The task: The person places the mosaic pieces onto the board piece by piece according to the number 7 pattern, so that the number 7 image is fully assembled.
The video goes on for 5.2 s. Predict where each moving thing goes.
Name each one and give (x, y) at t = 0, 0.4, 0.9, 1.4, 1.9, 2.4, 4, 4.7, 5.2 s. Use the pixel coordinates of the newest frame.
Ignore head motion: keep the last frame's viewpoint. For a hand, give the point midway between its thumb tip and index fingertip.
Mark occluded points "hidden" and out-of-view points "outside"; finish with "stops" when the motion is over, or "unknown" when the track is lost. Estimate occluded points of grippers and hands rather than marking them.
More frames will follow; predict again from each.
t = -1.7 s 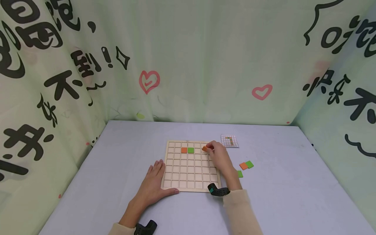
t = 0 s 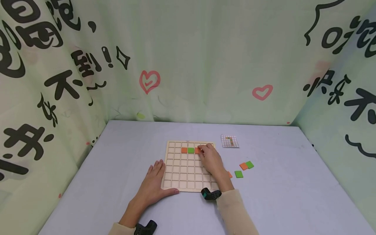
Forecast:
right hand: (203, 149) (202, 149) (202, 151) (202, 151) (202, 151) (203, 150) (232, 145) (246, 153) (250, 158)

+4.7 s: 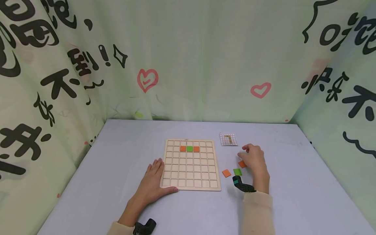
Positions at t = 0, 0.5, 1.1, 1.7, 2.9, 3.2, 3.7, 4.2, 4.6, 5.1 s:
green square tile: hidden hidden hidden hidden hidden (234, 154) (228, 152) (217, 149) (207, 151) (200, 154)
right hand: (245, 151) (249, 156) (244, 156) (244, 155) (241, 150) (239, 150) (231, 148) (223, 147) (214, 149) (206, 151)

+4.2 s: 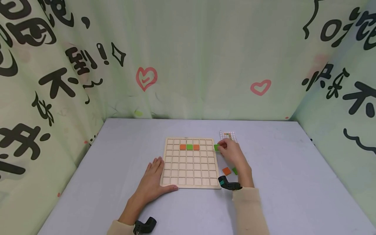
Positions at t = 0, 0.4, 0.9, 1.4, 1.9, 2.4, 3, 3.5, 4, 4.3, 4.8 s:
green square tile: (217, 148) (207, 149) (200, 152) (198, 153) stops
right hand: (223, 145) (214, 147) (206, 149) (203, 150) stops

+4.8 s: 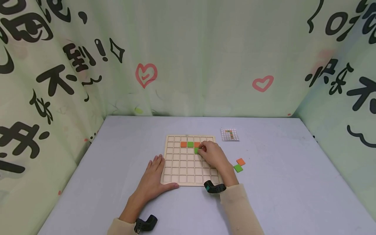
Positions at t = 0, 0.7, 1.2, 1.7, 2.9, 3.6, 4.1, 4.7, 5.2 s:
orange square tile: (241, 162) (241, 162) (241, 162) hidden hidden hidden hidden (234, 158) (228, 151)
right hand: (202, 149) (203, 149) (208, 145) (216, 142) (229, 149) (240, 157) (242, 158) (238, 155) (232, 150)

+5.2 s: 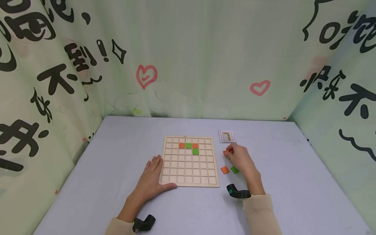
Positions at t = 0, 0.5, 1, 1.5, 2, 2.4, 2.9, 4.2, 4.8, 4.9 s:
orange square tile: (226, 153) (218, 152) (210, 152) (202, 156) (197, 158) stops
right hand: (230, 152) (222, 151) (214, 151) (208, 153) (203, 156) (202, 157) stops

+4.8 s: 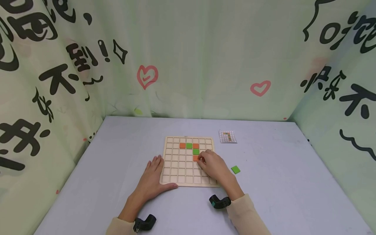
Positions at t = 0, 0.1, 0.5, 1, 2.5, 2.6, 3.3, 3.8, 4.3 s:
right hand: (203, 160) (203, 160) (203, 160) (203, 159) (220, 156) (224, 158) (231, 162) (234, 163) (237, 167)

